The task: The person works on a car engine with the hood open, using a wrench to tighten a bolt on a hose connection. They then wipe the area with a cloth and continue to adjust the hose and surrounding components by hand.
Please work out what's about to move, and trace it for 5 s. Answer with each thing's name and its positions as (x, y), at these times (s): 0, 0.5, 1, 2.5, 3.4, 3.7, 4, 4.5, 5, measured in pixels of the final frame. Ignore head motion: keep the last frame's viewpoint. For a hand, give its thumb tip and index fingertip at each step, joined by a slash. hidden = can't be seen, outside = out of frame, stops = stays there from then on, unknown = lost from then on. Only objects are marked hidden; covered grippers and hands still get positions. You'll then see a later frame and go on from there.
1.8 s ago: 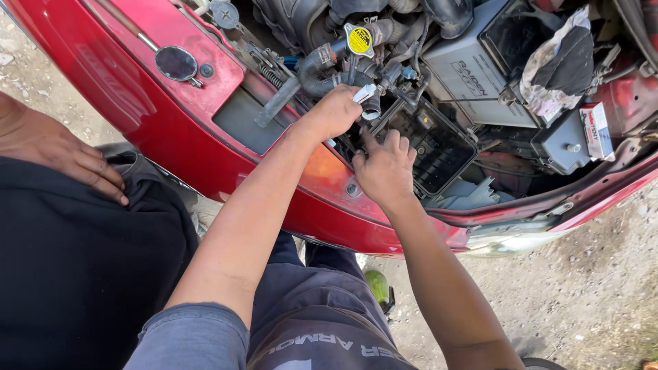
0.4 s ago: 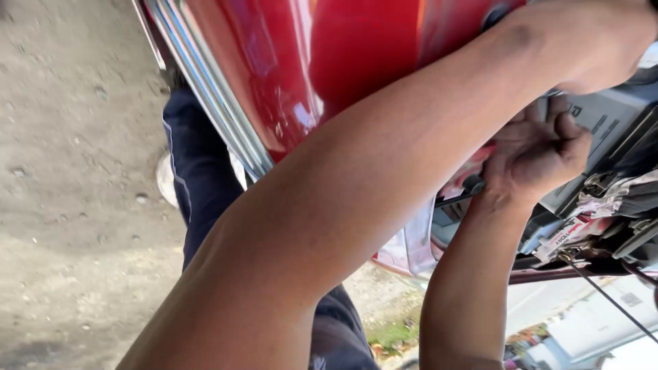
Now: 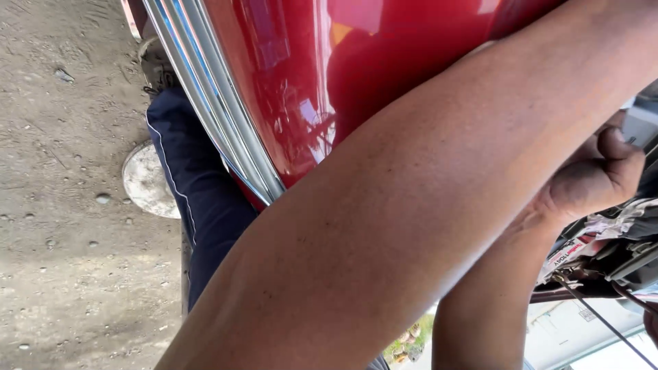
white sealant tube: hidden hidden hidden (560, 39) (538, 49) (535, 47) (559, 47) (559, 53) (557, 54)
black rubber radiator hose: hidden hidden hidden (571, 67) (568, 41) (564, 41) (585, 45) stops
left hand: (616, 73)/(609, 86) (476, 22)/(481, 25) outside (545, 75)/(560, 60) (525, 67)/(520, 80) (521, 65)/(521, 78) (547, 73)/(534, 85) (546, 66)/(537, 79) (549, 70)/(534, 83)

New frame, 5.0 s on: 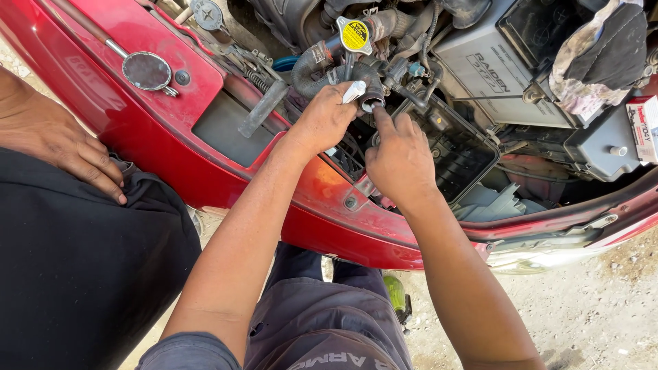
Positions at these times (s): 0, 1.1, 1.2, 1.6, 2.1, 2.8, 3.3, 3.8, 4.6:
white sealant tube: (353, 94) (354, 91) (354, 92) (357, 87) (349, 85) (363, 101) (369, 113) (365, 112) (346, 104)
black rubber radiator hose: (360, 75) (359, 74) (357, 73) (363, 72) (358, 80) (355, 105) (348, 106) (344, 103) (338, 96)
left hand: (356, 103)/(362, 109) (356, 102)/(366, 103) (355, 100)/(368, 96) (353, 99)/(367, 95) (342, 102)/(365, 87) (355, 116)/(374, 115) (356, 137)/(372, 131) (365, 138)/(363, 133) (349, 119)/(345, 122)
right hand: (377, 150)/(376, 110) (370, 166)/(367, 129) (370, 158)/(372, 120) (420, 186)/(416, 160) (428, 308)/(427, 276) (444, 347)/(453, 327) (462, 346)/(469, 324) (467, 324)/(475, 307) (522, 277)/(529, 256)

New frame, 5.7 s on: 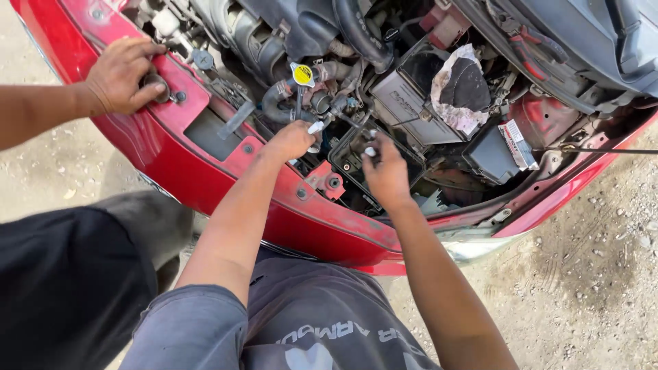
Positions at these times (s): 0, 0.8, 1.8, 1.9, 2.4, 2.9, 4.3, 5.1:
white sealant tube: (314, 128) (311, 133) (306, 132) (307, 133) (311, 134) (312, 134) (509, 163) (511, 168)
dirty black and white rag: (460, 89) (460, 89) (460, 89) (460, 89) (460, 89) (460, 89) (460, 89) (473, 90)
left hand: (317, 137)/(317, 135) (308, 135)/(310, 130) (306, 135)/(307, 136) (305, 134)/(307, 137) (307, 134)/(311, 136) (311, 137)/(311, 140) (315, 147)/(321, 137) (308, 149)/(316, 145)
right hand: (365, 157)/(376, 136) (323, 136)/(322, 112) (317, 126)/(321, 115) (319, 119)/(322, 118) (318, 119)/(320, 118) (318, 119)/(321, 114) (519, 165)/(525, 181) (477, 104)/(484, 93)

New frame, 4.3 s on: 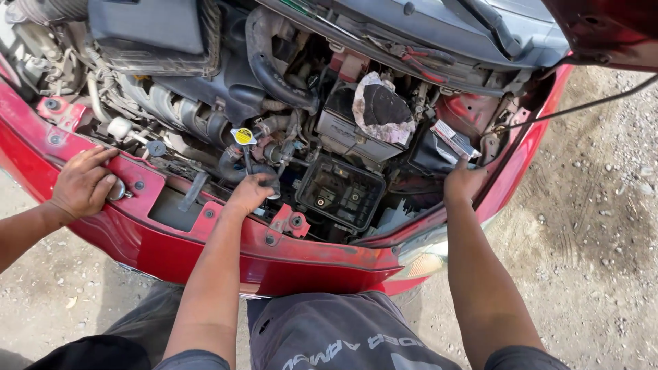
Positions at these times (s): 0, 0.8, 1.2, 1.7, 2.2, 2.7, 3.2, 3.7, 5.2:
dirty black and white rag: (383, 109) (396, 104) (391, 200) (394, 271) (421, 254) (432, 266) (431, 252) (425, 273) (424, 240)
right hand: (462, 155)/(474, 168) (397, 116)/(399, 105) (401, 192)/(404, 199) (406, 267)/(402, 260) (435, 254)/(432, 237) (434, 255)/(445, 258) (432, 241)/(454, 230) (432, 256)/(436, 265) (438, 239)/(448, 230)

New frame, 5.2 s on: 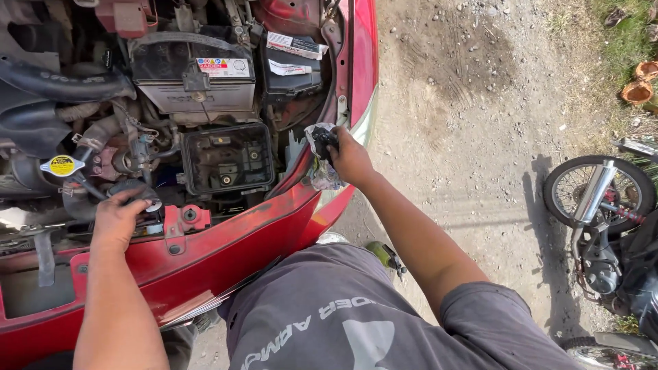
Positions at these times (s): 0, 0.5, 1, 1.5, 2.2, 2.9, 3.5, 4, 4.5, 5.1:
dirty black and white rag: (324, 155) (331, 164) (330, 156) (328, 110) (325, 111) (330, 109) (321, 113) (332, 119) (340, 124) (321, 118)
black rubber radiator hose: (123, 190) (125, 186) (119, 192) (122, 189) (121, 190) (114, 192) (110, 189) (107, 183) (111, 184) (106, 189)
left hand: (147, 201)/(145, 191) (146, 200)/(145, 189) (154, 195)/(146, 187) (151, 198)/(145, 187) (150, 198)/(145, 187) (131, 203)/(140, 189) (127, 198)/(138, 186) (120, 195)/(135, 187) stops
right hand: (330, 147)/(334, 133) (333, 141)/(347, 157) (332, 141)/(340, 139) (337, 109)/(347, 101) (334, 121)/(331, 131) (313, 99)/(319, 94) (313, 101)/(320, 99) unknown

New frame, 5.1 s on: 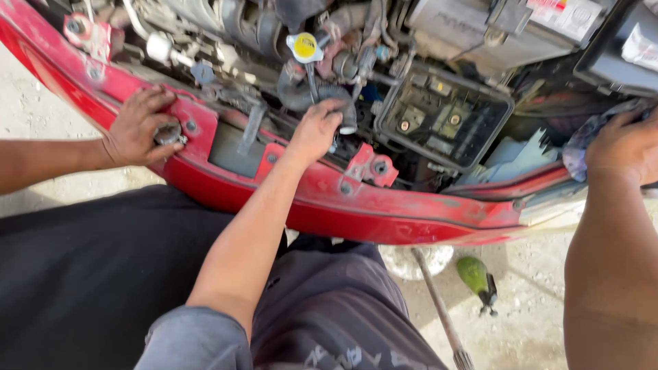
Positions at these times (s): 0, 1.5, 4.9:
dirty black and white rag: (601, 142) (623, 143) hidden
black rubber radiator hose: (329, 95) (334, 88) (348, 80)
left hand: (338, 114)/(348, 103) (344, 119)/(351, 110) (353, 107)/(359, 101)
right hand: (643, 106)/(646, 112) (635, 117)/(653, 122) unknown

